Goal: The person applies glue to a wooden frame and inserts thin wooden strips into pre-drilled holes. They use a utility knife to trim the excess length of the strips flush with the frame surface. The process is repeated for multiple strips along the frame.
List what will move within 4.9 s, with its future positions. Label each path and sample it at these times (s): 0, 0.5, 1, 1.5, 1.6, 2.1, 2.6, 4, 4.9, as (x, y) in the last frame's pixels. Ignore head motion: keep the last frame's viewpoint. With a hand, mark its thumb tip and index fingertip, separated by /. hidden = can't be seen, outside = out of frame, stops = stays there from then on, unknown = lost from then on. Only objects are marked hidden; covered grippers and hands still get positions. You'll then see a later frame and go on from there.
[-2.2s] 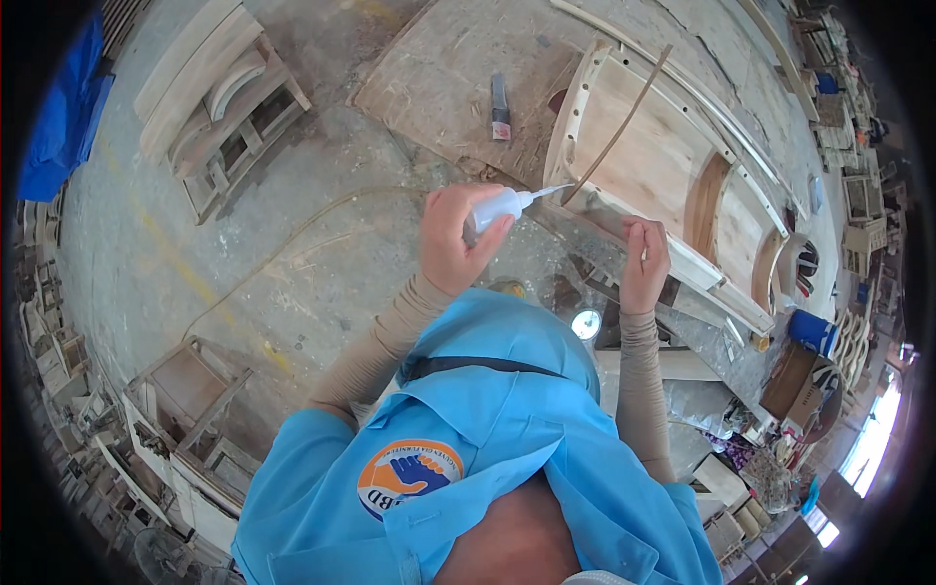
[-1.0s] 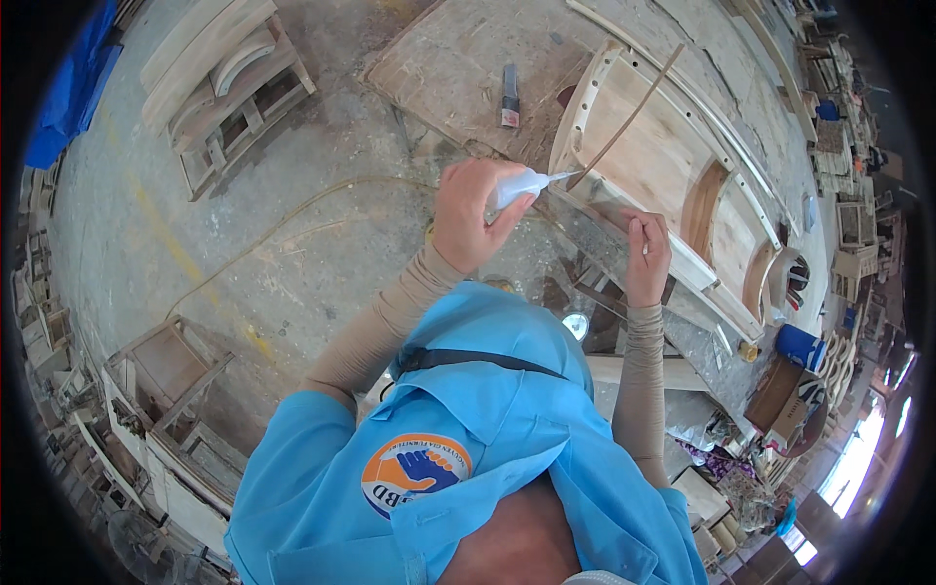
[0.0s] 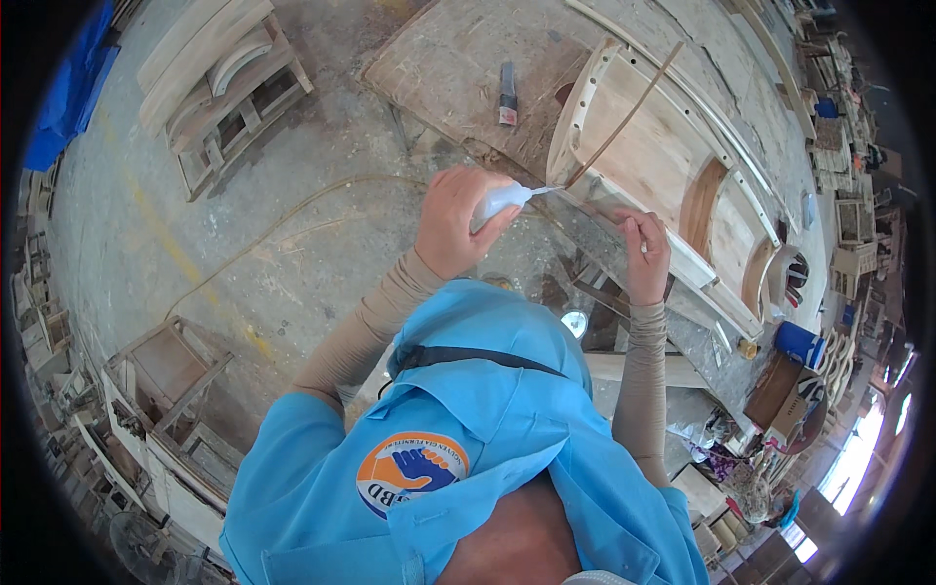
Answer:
white squeeze glue bottle with long nozzle: (499, 203) (500, 188) (504, 178) (495, 192) (493, 193) (492, 191) (505, 166) (485, 172) (485, 180)
left hand: (515, 210)/(506, 187) (508, 197)/(503, 171) (512, 186)/(507, 161) (504, 201)/(500, 175) (502, 202)/(499, 177) (500, 199)/(497, 175) (512, 175)/(509, 150) (490, 176)/(487, 155) (492, 186)/(488, 164)

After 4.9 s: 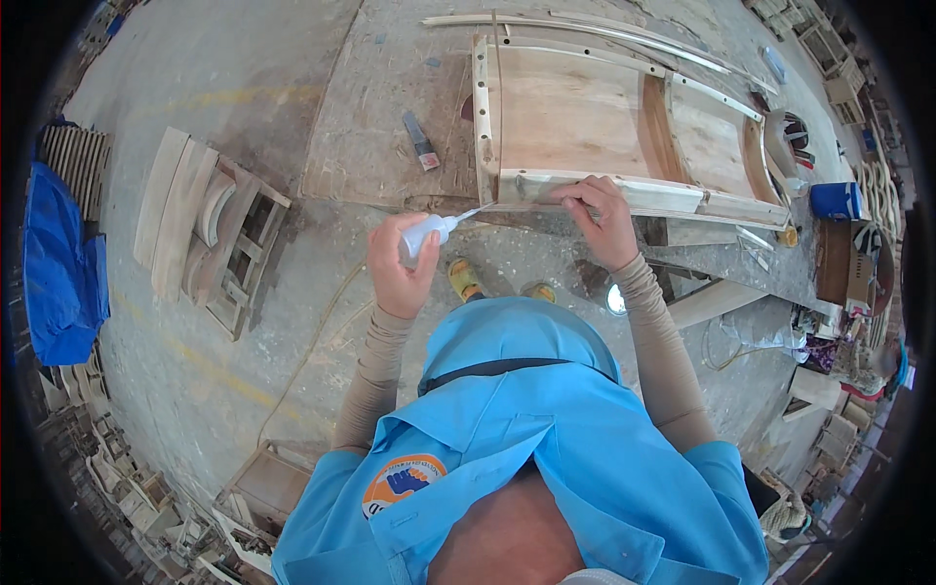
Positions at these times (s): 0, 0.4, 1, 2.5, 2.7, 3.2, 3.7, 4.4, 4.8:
white squeeze glue bottle with long nozzle: (426, 234) (419, 238) (461, 283) (512, 252) (509, 260) (516, 260) (511, 244) (514, 259) (511, 240)
left hand: (433, 235)/(421, 220) (425, 236)/(411, 221) (463, 282)/(441, 271) (517, 245)/(512, 235) (515, 254)/(510, 242) (519, 253)/(515, 242) (515, 238)/(512, 226) (517, 251)/(515, 240) (519, 231)/(514, 220)
right hand: (570, 203)/(559, 196) (568, 203)/(558, 196) (636, 169)/(628, 161) (626, 181)/(617, 169) stops

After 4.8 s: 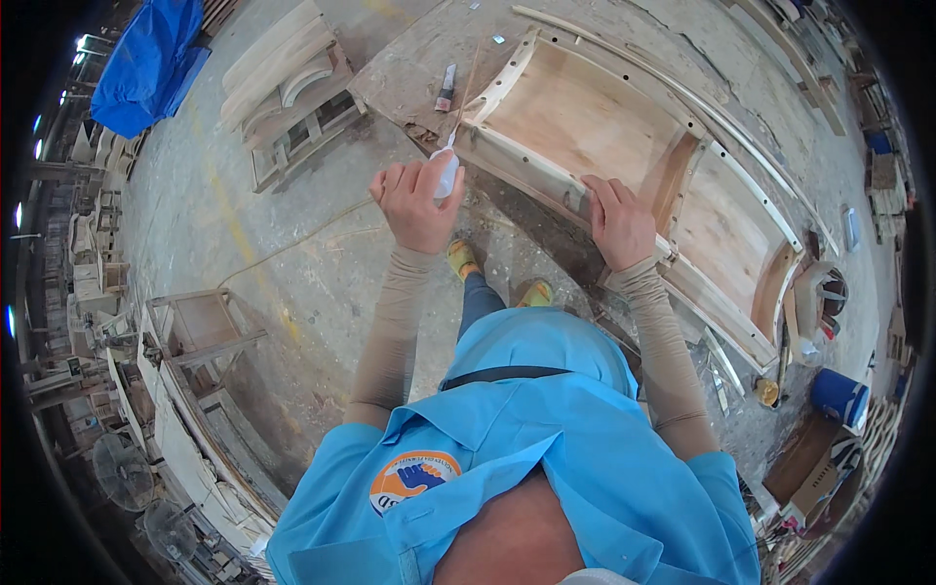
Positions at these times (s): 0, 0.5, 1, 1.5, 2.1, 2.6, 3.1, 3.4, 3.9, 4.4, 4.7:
white squeeze glue bottle with long nozzle: (443, 173) (434, 190) (374, 176) (384, 77) (420, 23) (415, 28) (419, 39) (414, 42) (359, 9) (295, 88) (325, 74)
left hand: (457, 173)/(450, 155) (444, 187)/(440, 171) (374, 168)/(371, 159) (361, 68)/(385, 83) (405, 10)/(423, 27) (400, 17)/(423, 29) (399, 28)/(425, 41) (396, 32)/(419, 40) (346, 5)/(363, 16) (279, 82)/(306, 102) (307, 67)/(338, 78)
right hand: (594, 199)/(591, 182) (590, 198)/(588, 183) (583, 196)/(587, 187) (593, 195)/(600, 183) (565, 245)/(617, 227) (563, 251)/(618, 229) (571, 257)/(625, 234) (568, 256)/(619, 229) (788, 333)/(789, 335) (810, 312)/(808, 314) (809, 304)/(807, 304)

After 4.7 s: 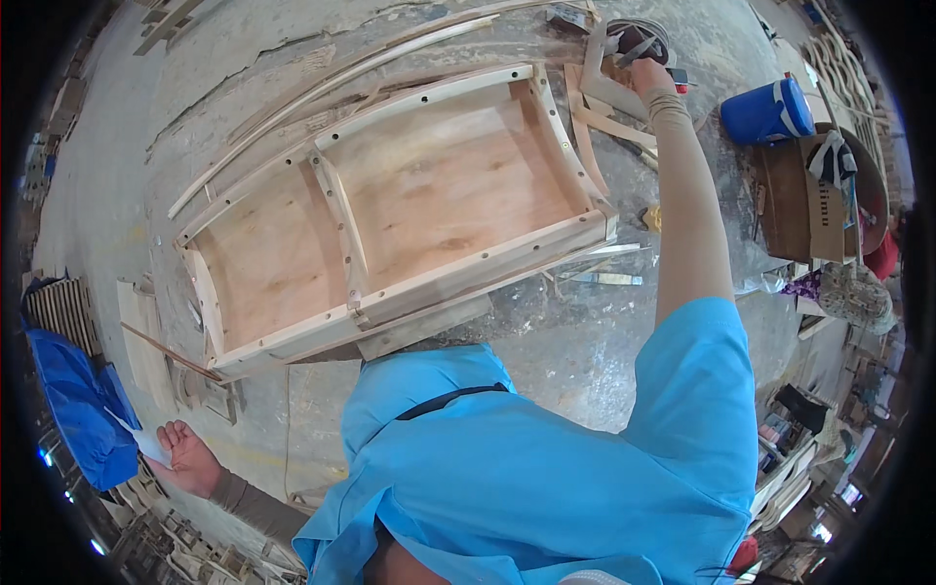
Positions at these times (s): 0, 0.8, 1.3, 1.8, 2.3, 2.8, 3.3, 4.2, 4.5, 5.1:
white squeeze glue bottle with long nozzle: (152, 446) (140, 279) (174, 290) (188, 277) (239, 245) (300, 215) (328, 235) (389, 215) (449, 224) (503, 213)
left hand: (146, 454)/(156, 441) (127, 284)/(148, 276) (157, 293)/(176, 286) (169, 278)/(192, 280) (214, 239)/(241, 249) (271, 204)/(304, 221) (298, 224)/(327, 230) (360, 203)/(390, 195) (439, 211)/(454, 197) (502, 205)/(512, 198)
right hand: (636, 73)/(635, 74) (617, 239)/(615, 237) (615, 229)/(617, 231) (591, 240)/(615, 224) (577, 239)/(614, 222) (570, 244)/(604, 220) (566, 251)/(603, 225) (567, 256)/(604, 225) (578, 258)/(614, 227) (581, 257)/(617, 224)

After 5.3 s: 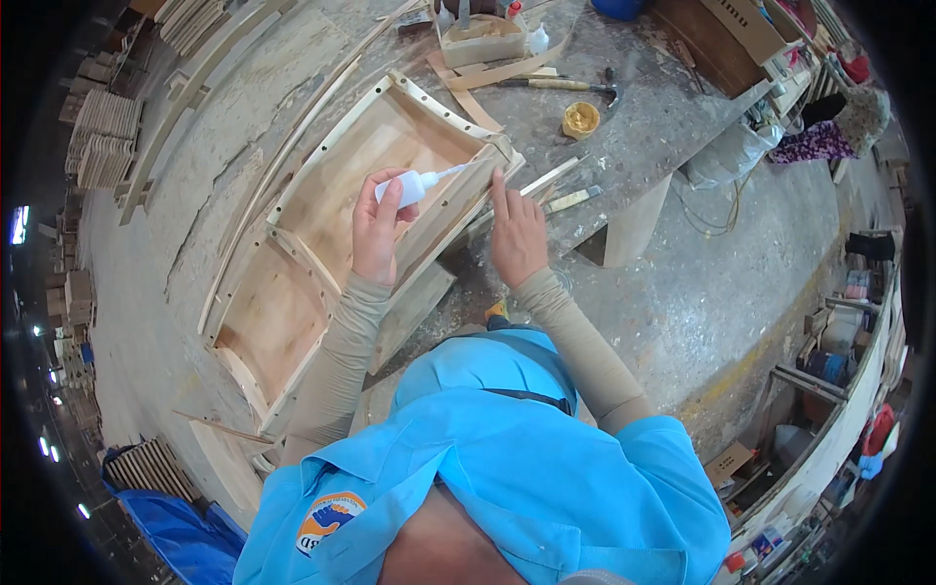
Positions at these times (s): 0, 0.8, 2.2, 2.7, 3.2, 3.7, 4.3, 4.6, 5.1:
white squeeze glue bottle with long nozzle: (401, 189) (441, 166) (457, 170) (446, 176) (436, 176) (447, 176) (433, 184) (378, 194) (306, 265)
left hand: (395, 181)/(406, 175) (449, 158)/(442, 150) (468, 169)/(458, 155) (460, 172)/(448, 162) (444, 168)/(435, 161) (460, 171)/(448, 161) (440, 177)/(432, 171) (363, 191)/(377, 179) (281, 273)/(298, 254)
right hand: (506, 217)/(510, 165) (485, 265)/(468, 218) (474, 271)/(457, 229) (471, 272)/(454, 232) (477, 272)/(455, 233) (475, 272)/(454, 233) (476, 273)/(454, 234) (478, 272)/(456, 233) (515, 86)/(518, 85)

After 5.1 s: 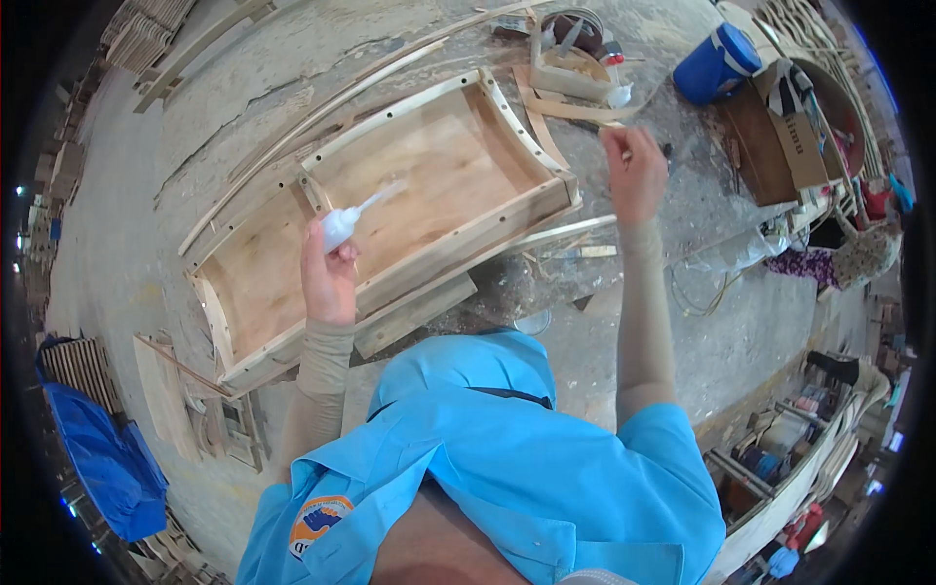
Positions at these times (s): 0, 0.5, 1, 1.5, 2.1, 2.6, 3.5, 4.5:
white squeeze glue bottle with long nozzle: (336, 228) (339, 258) (337, 254) (325, 238) (322, 238) (298, 247) (260, 289) (257, 282)
left hand: (308, 228)/(331, 214) (314, 254)/(335, 244) (313, 251)/(333, 241) (301, 232)/(325, 229) (296, 233)/(321, 231) (271, 245)/(301, 244) (245, 293)/(254, 276) (237, 287)/(261, 278)
right hand: (601, 136)/(604, 135) (585, 69)/(585, 71) (590, 66)/(591, 64) (581, 209)/(581, 209) (576, 211)/(575, 210) (599, 147)/(600, 147) (594, 53)/(601, 54) (620, 151)/(624, 149)

